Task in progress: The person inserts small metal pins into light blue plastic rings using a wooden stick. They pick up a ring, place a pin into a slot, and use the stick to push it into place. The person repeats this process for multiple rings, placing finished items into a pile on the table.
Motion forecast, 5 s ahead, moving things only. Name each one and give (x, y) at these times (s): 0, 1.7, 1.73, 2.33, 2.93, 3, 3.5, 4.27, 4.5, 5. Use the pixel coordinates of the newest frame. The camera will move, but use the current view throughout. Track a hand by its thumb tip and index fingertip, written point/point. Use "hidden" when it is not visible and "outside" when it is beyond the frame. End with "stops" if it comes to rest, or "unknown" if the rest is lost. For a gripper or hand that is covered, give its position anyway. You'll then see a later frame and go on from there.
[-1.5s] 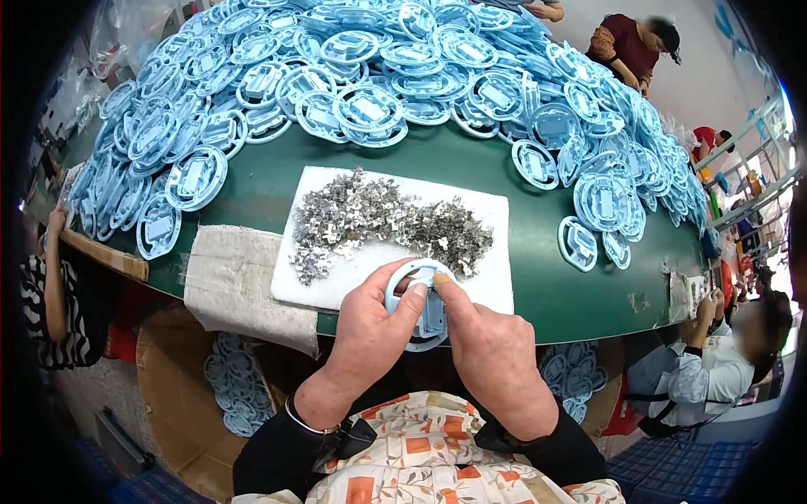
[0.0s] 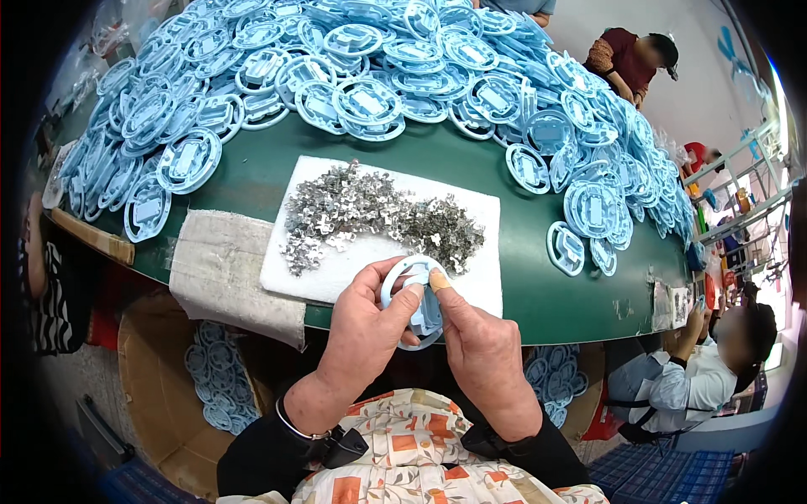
light blue plastic ring: (415, 302) (418, 309) (419, 311) (425, 333) (375, 366) (372, 365) (382, 297) (428, 327) (441, 316) (444, 325)
thin stick tool: hidden hidden hidden (473, 285) (350, 234) (348, 230) (492, 262) (499, 273) (501, 276) (506, 285)
left hand: (416, 287)/(412, 267) (423, 288)/(415, 262) (425, 290)/(418, 265) (442, 306)/(438, 303) (365, 367)/(369, 335) (361, 367)/(365, 335) (373, 299)/(367, 263) (436, 304)/(441, 290) (454, 289)/(450, 282) (464, 303)/(458, 304)
right hand: (449, 316)/(436, 274) (459, 298)/(440, 271) (460, 297)/(441, 269) (454, 301)/(456, 295) (360, 251)/(371, 247) (360, 245)/(370, 241) (486, 276)/(484, 262) (468, 284)/(477, 278) (471, 292)/(474, 278) (483, 293)/(481, 282)

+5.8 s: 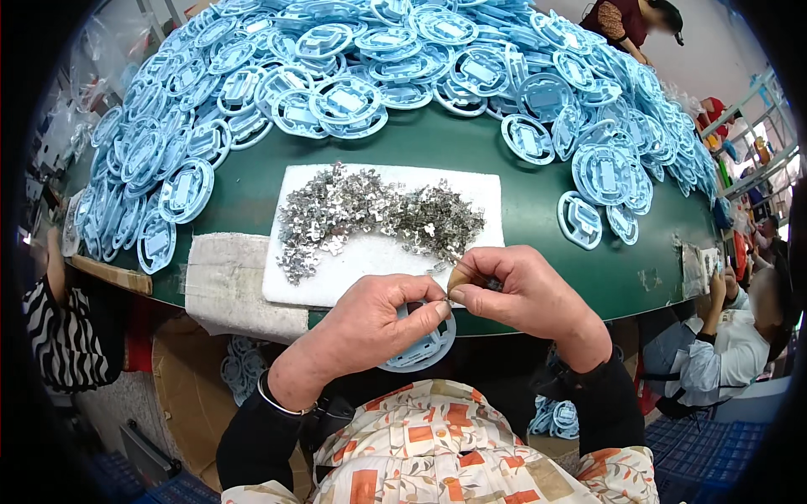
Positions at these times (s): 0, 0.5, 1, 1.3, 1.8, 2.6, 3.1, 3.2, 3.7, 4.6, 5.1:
light blue plastic ring: (417, 335) (409, 325) (411, 320) (409, 321) (414, 331) (370, 320) (379, 329) (385, 336) (381, 331) (217, 368) hidden
thin stick tool: (492, 265) (484, 261) (440, 297) (447, 302) (471, 290) (461, 290) (447, 291) (441, 283) (439, 285) (514, 278) hidden
small metal pin: (448, 300) (462, 289) (426, 295) (429, 301) hidden hidden hidden hidden hidden hidden hidden
left hand: (443, 310)/(438, 314) (412, 294)/(430, 289) (389, 287)/(409, 275) (392, 285)/(412, 276) (391, 298)/(416, 277) (359, 289)/(408, 280) (373, 303)/(418, 306) (376, 304)/(421, 310) (363, 308)/(432, 318) (200, 369)/(194, 349) (198, 303)/(196, 291)
right hand: (457, 296)/(458, 294) (467, 292)/(470, 291) (433, 304)/(438, 295) (444, 308)/(438, 293) (447, 303)/(437, 292) (428, 305)/(419, 275) (406, 318)/(413, 292) (407, 319)/(414, 299) (410, 333)/(408, 305) (488, 290)/(484, 289) (515, 266)/(510, 266)

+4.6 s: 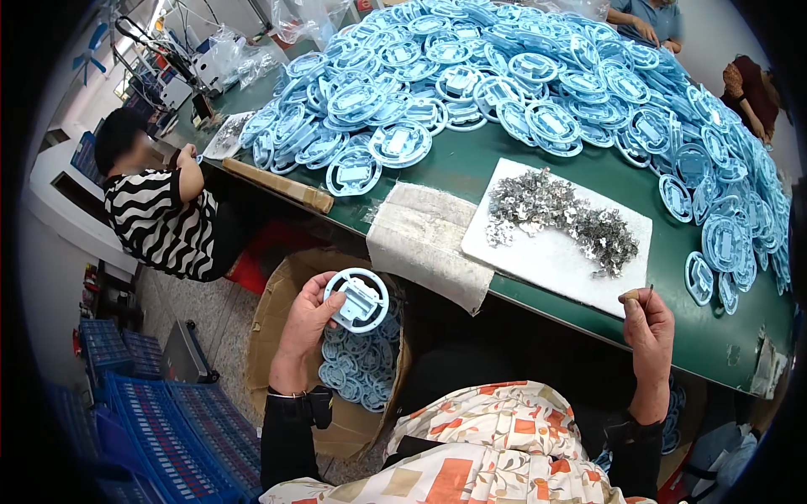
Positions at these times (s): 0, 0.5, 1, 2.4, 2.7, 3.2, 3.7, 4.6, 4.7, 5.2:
light blue plastic ring: (552, 121) (552, 121) (549, 122) (578, 321) (562, 317) (561, 316) (560, 315) (568, 319) (571, 319) (564, 300)
thin stick tool: (648, 297) hidden hidden (665, 294) (595, 243) (556, 230) (568, 237) (611, 244) (611, 253) (607, 298)
small metal pin: hidden hidden hidden hidden hidden hidden (558, 241) (592, 272) (596, 273) (589, 291)
left hand: (342, 293)/(340, 277) (390, 231)/(388, 222) (556, 145)/(555, 132) (578, 299)/(590, 298) (567, 295)/(573, 299) (568, 296)/(570, 301) (559, 267)/(570, 283) (587, 275)/(583, 288) (587, 277)/(586, 287) (566, 268)/(570, 270)
right hand: (628, 302)/(624, 302) (648, 294)/(643, 294) (641, 303)/(636, 304) (637, 299)/(635, 289) (587, 250)/(587, 236) (566, 240)/(563, 229) (571, 249)/(569, 238) (602, 272)/(598, 276) (607, 272)/(604, 275) (595, 299)/(600, 292)

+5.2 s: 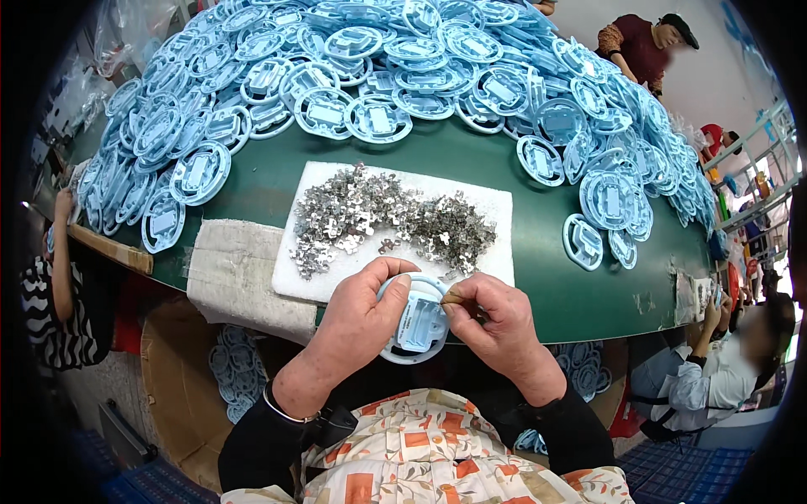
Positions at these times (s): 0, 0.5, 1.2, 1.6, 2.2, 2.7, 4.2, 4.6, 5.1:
light blue plastic ring: (411, 319) (411, 320) (411, 320) (412, 320) (422, 327) (446, 334) (427, 343) (447, 353) (456, 343)
thin stick tool: (464, 306) (441, 296) hidden hidden hidden hidden (479, 267) (492, 272) (509, 279)
small metal pin: hidden hidden hidden hidden hidden hidden (467, 273) (478, 301) (477, 297)
left hand: (405, 281)/(414, 278) (413, 290)/(416, 276) (403, 281)/(411, 276) (402, 280)/(410, 273) (400, 279)/(420, 269) (416, 316)/(436, 281) (424, 306)/(432, 309) (464, 305)/(461, 312) (464, 302)/(461, 299)
right hand: (450, 310)/(453, 301) (443, 306)/(445, 294) (457, 321)/(432, 294) (467, 321)/(442, 298) (460, 294)/(452, 282) (479, 300)/(459, 293) (481, 277)/(485, 271) (493, 308)/(493, 296) (488, 304)/(486, 300)

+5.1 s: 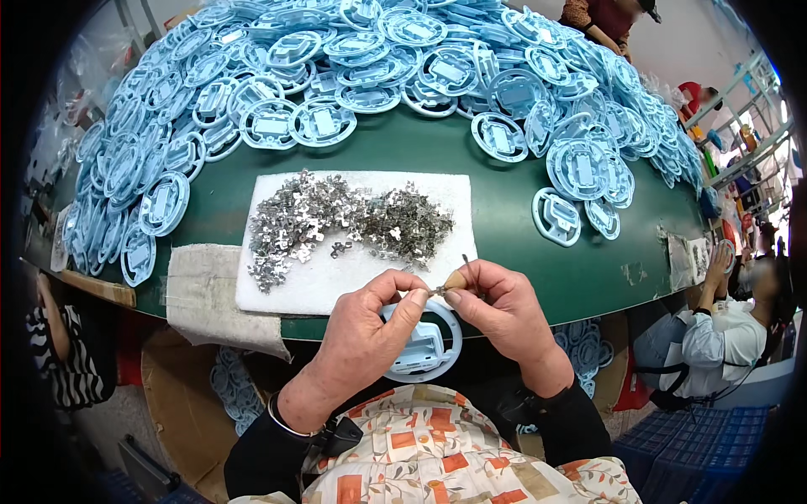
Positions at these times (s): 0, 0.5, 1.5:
light blue plastic ring: (420, 341) (400, 317) (402, 328)
thin stick tool: (469, 268) (450, 314) (465, 301)
small metal pin: (436, 291) (433, 310) hidden
left hand: (421, 299)/(421, 294) (399, 290)/(393, 269) (394, 304)/(397, 275)
right hand: (448, 297)/(448, 293) (444, 319)/(449, 312) (438, 314)/(434, 308)

